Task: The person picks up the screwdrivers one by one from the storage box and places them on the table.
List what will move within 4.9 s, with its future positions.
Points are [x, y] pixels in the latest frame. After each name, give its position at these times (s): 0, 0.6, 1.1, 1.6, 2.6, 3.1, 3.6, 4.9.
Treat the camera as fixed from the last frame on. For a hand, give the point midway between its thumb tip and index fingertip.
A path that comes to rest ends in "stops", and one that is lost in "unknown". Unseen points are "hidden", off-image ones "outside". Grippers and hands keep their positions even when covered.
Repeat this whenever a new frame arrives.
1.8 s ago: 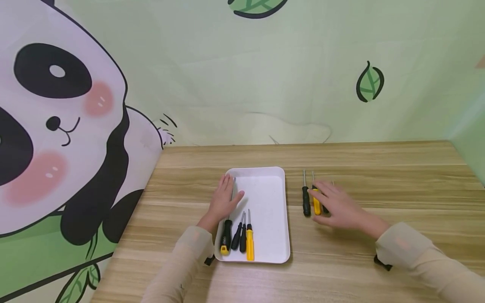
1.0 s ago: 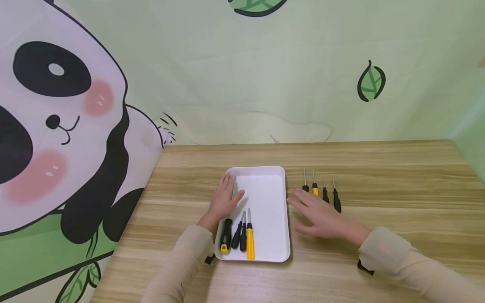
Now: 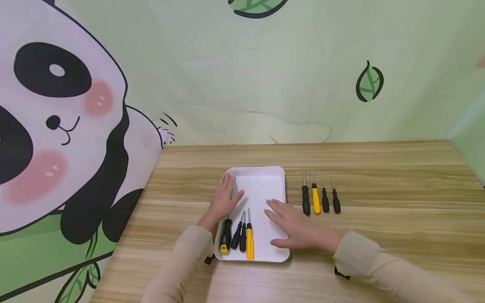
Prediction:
right hand: [263, 219] [254, 226] [248, 231] [245, 234] [244, 234] [242, 235] [242, 235] [247, 236]

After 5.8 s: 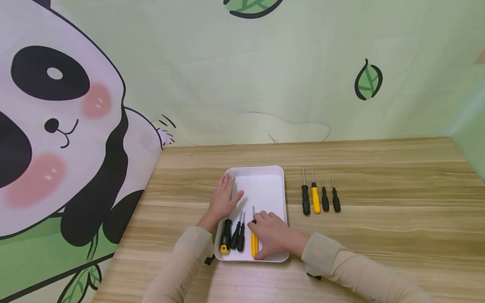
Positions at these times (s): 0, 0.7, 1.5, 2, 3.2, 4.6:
yellow-handled screwdriver: [255, 236] [255, 234] [259, 228] [261, 225] [270, 218] [286, 203]
right hand: [247, 234] [248, 233] [252, 227] [254, 224] [262, 218] [277, 203]

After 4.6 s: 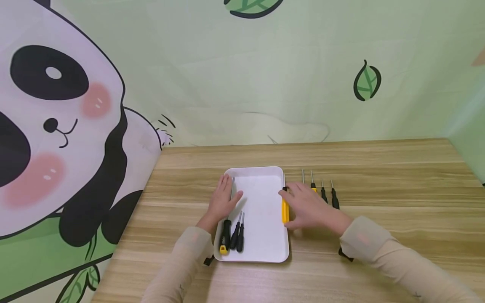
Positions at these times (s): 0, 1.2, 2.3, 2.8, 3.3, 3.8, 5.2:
yellow-handled screwdriver: [285, 203] [310, 195] [325, 194] [331, 195] [338, 194] [344, 193] [347, 198]
right hand: [276, 203] [298, 195] [311, 195] [318, 195] [324, 194] [329, 194] [332, 198]

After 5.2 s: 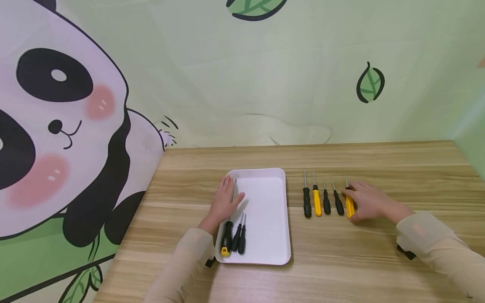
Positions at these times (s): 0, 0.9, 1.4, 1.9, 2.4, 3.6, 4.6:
right hand: [335, 201] [333, 200] [328, 197] [321, 196] [311, 198] [283, 211] [264, 222]

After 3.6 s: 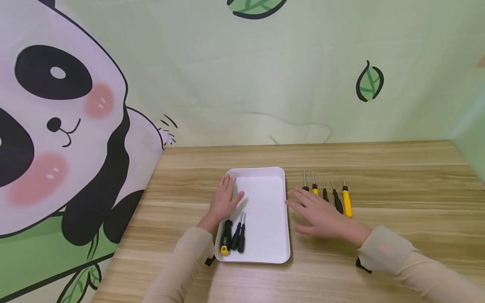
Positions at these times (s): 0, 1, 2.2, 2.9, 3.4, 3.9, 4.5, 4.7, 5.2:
right hand: [283, 209] [264, 221] [247, 230] unknown

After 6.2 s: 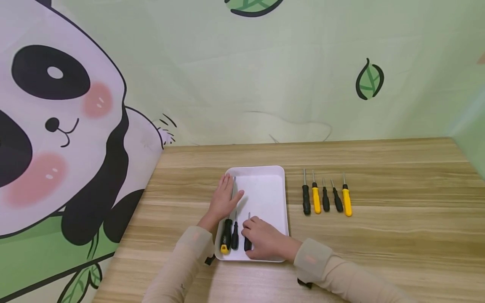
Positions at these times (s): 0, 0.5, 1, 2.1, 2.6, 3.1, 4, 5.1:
small black screwdriver: [248, 235] [251, 233] [255, 229] [263, 216] [268, 210] [274, 205] [287, 199] [304, 197]
right hand: [243, 236] [246, 234] [249, 230] [256, 218] [261, 213] [266, 209] [278, 202] [293, 199]

